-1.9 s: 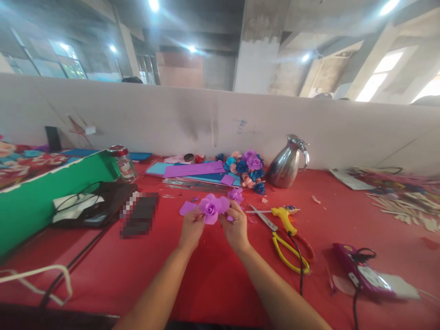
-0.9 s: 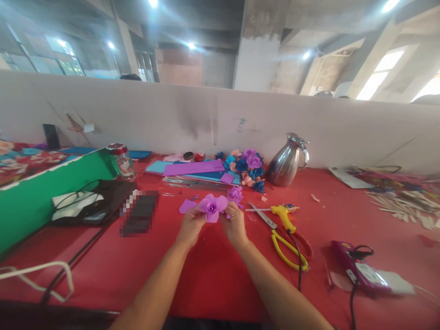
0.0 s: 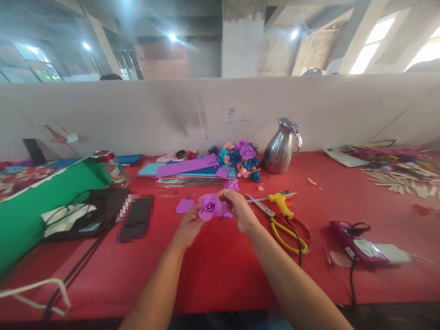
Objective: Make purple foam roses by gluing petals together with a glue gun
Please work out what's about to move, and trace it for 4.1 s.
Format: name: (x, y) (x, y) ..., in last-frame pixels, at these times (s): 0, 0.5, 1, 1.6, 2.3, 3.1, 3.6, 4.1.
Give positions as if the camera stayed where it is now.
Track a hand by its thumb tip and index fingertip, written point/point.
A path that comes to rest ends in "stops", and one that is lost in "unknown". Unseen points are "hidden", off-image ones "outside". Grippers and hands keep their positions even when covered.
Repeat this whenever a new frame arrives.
purple foam rose: (209, 206) (210, 207) (200, 202) (207, 196) (206, 197) (192, 189) stops
yellow hot glue gun: (280, 203) (280, 203) (280, 203) (280, 203) (280, 203) (280, 203) (280, 200) (286, 177)
left hand: (215, 214)/(217, 206) (213, 213)/(216, 206) (206, 207)/(204, 200) (209, 208)/(206, 205) (209, 208)/(209, 206) (199, 201)/(197, 197) (195, 200)/(195, 197) (194, 199)/(196, 197)
right hand: (224, 192)/(220, 199) (219, 196)/(222, 202) (210, 211)/(207, 205) (209, 211)/(206, 211) (210, 210)/(207, 212) (215, 205)/(211, 205) (283, 206)/(285, 205) (282, 185)/(283, 183)

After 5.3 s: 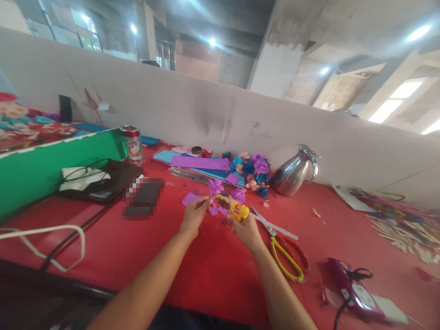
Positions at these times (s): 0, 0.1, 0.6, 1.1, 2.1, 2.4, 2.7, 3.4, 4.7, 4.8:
purple foam rose: (216, 188) (216, 188) (216, 188) (216, 188) (216, 188) (214, 186) (211, 185) (209, 185) (207, 197) (208, 198)
yellow hot glue gun: (236, 209) (237, 209) (238, 209) (239, 209) (240, 209) (264, 209) (295, 221) (291, 226) stops
left hand: (214, 199)/(214, 203) (214, 200)/(215, 203) (214, 200)/(214, 203) (214, 199)/(214, 202) (215, 200)/(214, 204) (212, 199)/(213, 200) (211, 196)/(212, 196) (210, 198)/(211, 194) (211, 201)/(210, 199) (212, 201)/(211, 201)
right hand: (226, 215)/(228, 216) (226, 214)/(228, 217) (227, 215)/(228, 219) (227, 213)/(230, 219) (228, 213)/(230, 218) (255, 211)/(255, 210) (291, 226)/(294, 226) (204, 198)/(210, 190) (214, 206)/(211, 202) (215, 206)/(212, 203)

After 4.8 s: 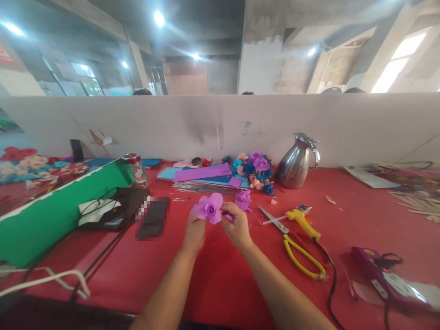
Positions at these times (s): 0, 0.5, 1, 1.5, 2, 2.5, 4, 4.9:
purple foam rose: (210, 208) (215, 198) (215, 203) (190, 191) (192, 194) (193, 193) (191, 192) (206, 192)
purple foam petal: (216, 218) (216, 218) (216, 218) (216, 218) (218, 212) (220, 211) (220, 211) (215, 216)
left hand: (214, 210)/(214, 210) (218, 212)/(218, 207) (216, 212)/(216, 206) (199, 202)/(195, 200) (196, 206)/(193, 204) (198, 205)/(195, 204) (196, 205)/(190, 204) (212, 211)/(209, 204)
right hand: (218, 215)/(215, 212) (221, 208)/(218, 209) (217, 212)/(215, 209) (230, 208)/(224, 205) (227, 215)/(225, 216) (236, 216)/(234, 213) (234, 208)/(233, 208) (220, 213)/(220, 216)

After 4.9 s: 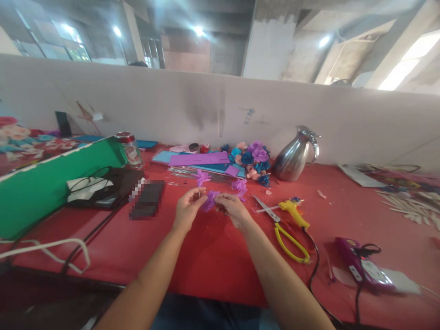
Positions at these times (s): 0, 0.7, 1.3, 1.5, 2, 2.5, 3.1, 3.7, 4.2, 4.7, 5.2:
purple foam rose: (201, 178) (201, 179) (206, 183) (206, 183) (206, 184) (201, 180) (202, 178) (203, 179) (208, 181) (203, 184) (205, 188)
yellow hot glue gun: (293, 212) (293, 212) (293, 212) (293, 212) (293, 212) (293, 212) (293, 212) (293, 212) (293, 212) (282, 207) (267, 201)
left hand: (207, 197)/(204, 190) (205, 197)/(206, 196) (208, 199)/(210, 201) (208, 199)/(210, 200) (207, 199)/(210, 200) (203, 196)/(205, 196) (203, 194)/(206, 195) (207, 196)/(207, 196) (209, 196)/(208, 194) (207, 197)/(209, 197) (208, 201)/(211, 200)
right hand: (215, 199)/(215, 202) (214, 197)/(214, 200) (213, 197)/(214, 201) (213, 197)/(214, 202) (214, 196)/(214, 201) (227, 198)/(223, 196) (215, 195)/(215, 196) (210, 201)/(210, 204) (221, 203)/(220, 205) unknown

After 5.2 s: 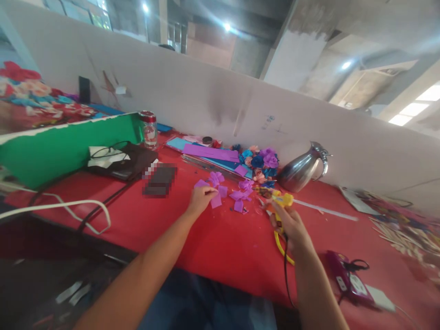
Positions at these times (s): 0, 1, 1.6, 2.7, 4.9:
yellow hot glue gun: (280, 200) (237, 206) (238, 206) (239, 207) hidden
right hand: (272, 202)/(265, 208) (231, 209)/(234, 225) stops

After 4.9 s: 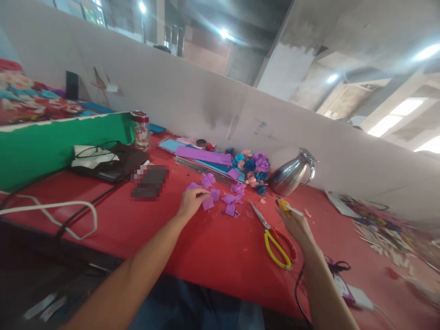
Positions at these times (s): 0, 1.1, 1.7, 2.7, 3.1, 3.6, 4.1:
purple foam rose: (208, 181) (219, 180) (214, 182) (215, 180) (217, 182) (220, 183) (221, 182)
purple foam petal: (208, 203) (214, 205) (233, 187) stops
left hand: (208, 195)/(210, 194) (215, 196)/(218, 193) (212, 192)/(208, 187) (222, 191)/(219, 187) (222, 193)/(221, 190) stops

